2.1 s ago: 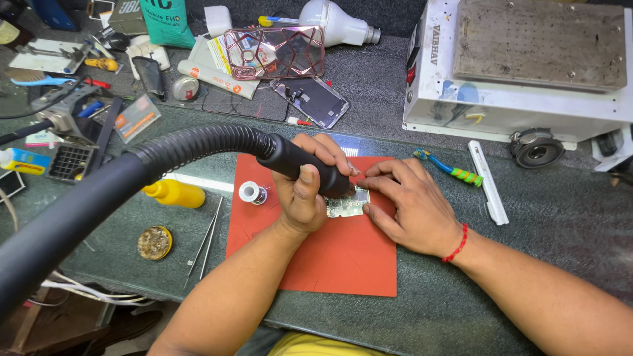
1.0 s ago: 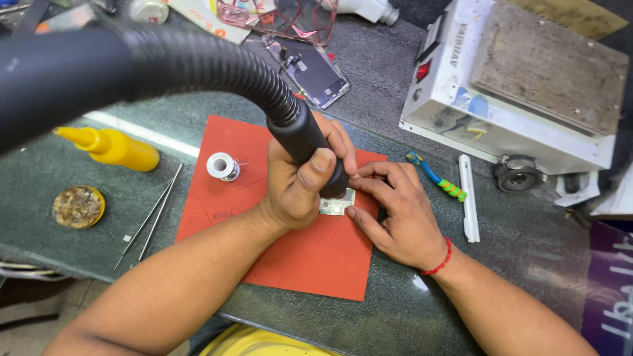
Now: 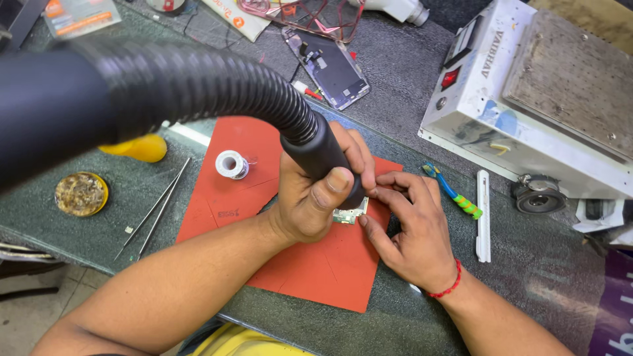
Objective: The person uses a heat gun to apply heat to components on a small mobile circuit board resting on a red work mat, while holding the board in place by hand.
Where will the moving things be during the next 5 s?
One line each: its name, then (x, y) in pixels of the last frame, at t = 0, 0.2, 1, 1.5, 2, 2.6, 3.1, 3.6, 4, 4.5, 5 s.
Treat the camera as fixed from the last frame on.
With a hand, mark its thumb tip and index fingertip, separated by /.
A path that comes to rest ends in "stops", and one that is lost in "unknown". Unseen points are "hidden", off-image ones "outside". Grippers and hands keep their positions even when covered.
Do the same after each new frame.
left hand: (345, 177)/(353, 170) (351, 187)/(356, 176) (354, 186)/(359, 179) (354, 187)/(357, 173) (348, 172)/(357, 163) (352, 179)/(357, 166) (349, 176)/(356, 165) (355, 183)/(358, 176) (354, 175)/(357, 170) (355, 175)/(356, 177) (358, 179)/(358, 179)

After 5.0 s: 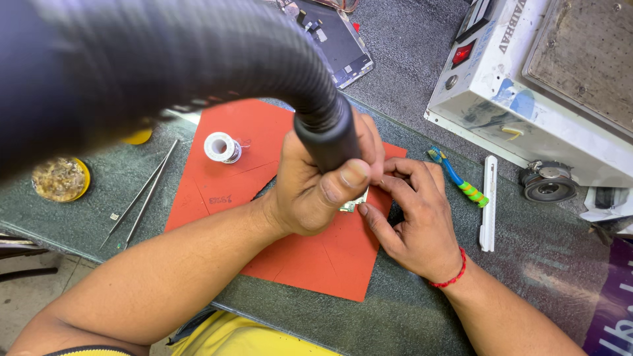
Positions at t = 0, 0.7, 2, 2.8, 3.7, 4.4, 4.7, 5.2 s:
black heat gun with ribbed hose: (327, 134) (304, 133) (329, 160) (326, 153) (319, 141) (308, 162) (294, 172) (290, 157)
left hand: (361, 171)/(360, 170) (344, 166)/(353, 157) (359, 193)/(360, 175) (362, 188)/(359, 175) (349, 185)/(358, 170) (344, 192)/(355, 170) (334, 206)/(345, 180) (329, 189)/(343, 169)
right hand: (366, 209)/(372, 178) (363, 211)/(370, 181) (363, 210)/(373, 185) (362, 210)/(373, 184) (362, 213)/(370, 181) (359, 214)/(367, 188) (358, 222)/(364, 190) (358, 223)/(363, 191)

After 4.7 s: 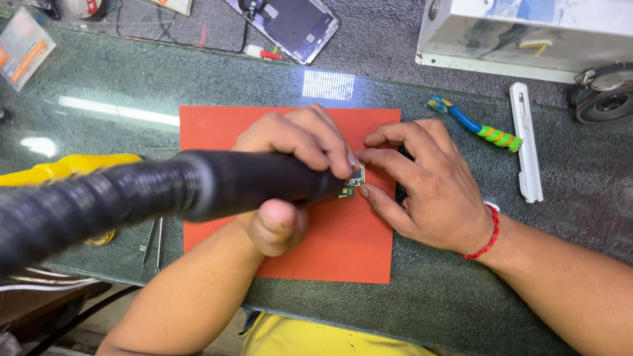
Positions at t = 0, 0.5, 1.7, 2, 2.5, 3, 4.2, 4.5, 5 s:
black heat gun with ribbed hose: (235, 182) (223, 166) (238, 176) (242, 169) (238, 181) (239, 175) (235, 182) (237, 170) (246, 188)
left hand: (280, 216)/(315, 164) (265, 199)/(308, 152) (283, 207)/(316, 158) (277, 208)/(324, 163) (282, 214)/(318, 159) (275, 214)/(323, 171) (276, 215)/(316, 158) (278, 201)/(316, 152) (280, 226)/(329, 178)

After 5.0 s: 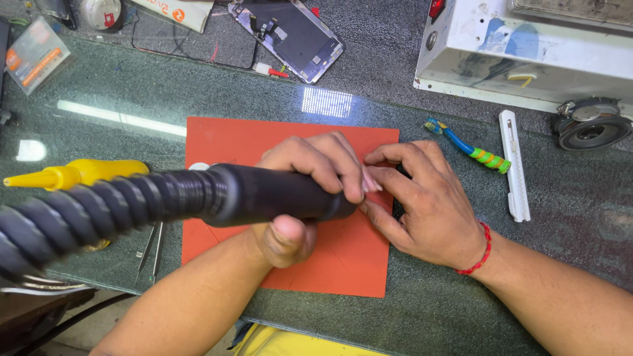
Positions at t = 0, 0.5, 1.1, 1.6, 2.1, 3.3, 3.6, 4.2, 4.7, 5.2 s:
black heat gun with ribbed hose: (255, 195) (270, 185) (244, 163) (257, 180) (256, 184) (288, 166) (285, 185) (298, 221) (262, 165) (257, 169)
left hand: (288, 231)/(331, 188) (301, 218)/(328, 176) (272, 194)/(311, 157) (289, 215)/(322, 177) (289, 219)/(323, 180) (324, 210)/(339, 192) (315, 240)/(344, 207) (350, 288)/(368, 245) (316, 201)/(329, 173) (319, 210)/(332, 178)
right hand: (365, 205)/(365, 175) (363, 205)/(365, 172) (363, 204)/(361, 168) (363, 199)/(363, 170) (364, 199)/(362, 170) (356, 214)/(364, 171) (334, 243)/(352, 172) (342, 261)/(348, 211) (351, 230)/(351, 180) (353, 233)/(350, 186)

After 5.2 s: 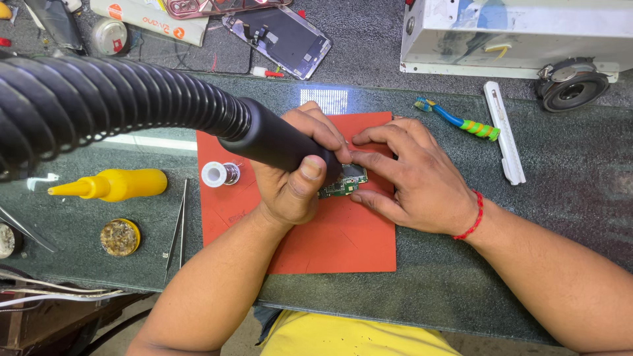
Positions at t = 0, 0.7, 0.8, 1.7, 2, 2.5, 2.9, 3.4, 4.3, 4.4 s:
black heat gun with ribbed hose: (267, 136) (279, 140) (279, 140) (299, 154) (298, 155) (283, 151) (288, 151) (293, 151) (290, 141) (278, 134)
left hand: (321, 162)/(331, 143) (328, 161)/(334, 143) (332, 163)/(335, 145) (347, 174)/(344, 153) (344, 177)/(345, 156) (334, 171)/(338, 149) (335, 173)/(339, 151) (340, 175)/(341, 152) (343, 167)/(341, 148) (337, 162)/(338, 144)

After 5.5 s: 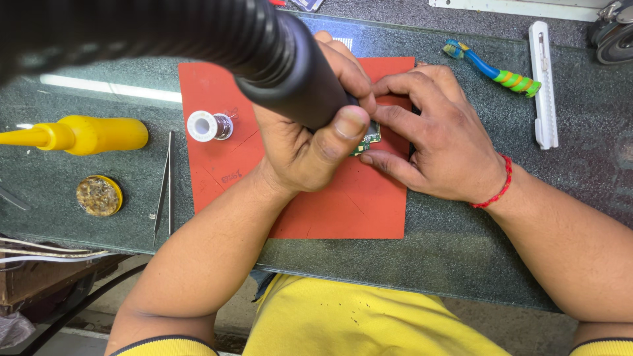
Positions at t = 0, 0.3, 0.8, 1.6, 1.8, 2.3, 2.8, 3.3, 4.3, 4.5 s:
black heat gun with ribbed hose: (295, 77) (284, 63) (266, 67) (280, 82) (295, 88) (286, 74) (285, 78) (288, 78) (286, 83) (286, 91)
left hand: (361, 114)/(358, 95) (356, 107)/(359, 93) (348, 110)/(353, 86) (353, 119)/(358, 94) (363, 131)/(364, 104) (352, 112)/(353, 91) (358, 117)/(359, 98) (355, 123)/(362, 101) (343, 122)/(354, 102) (346, 124)/(354, 102)

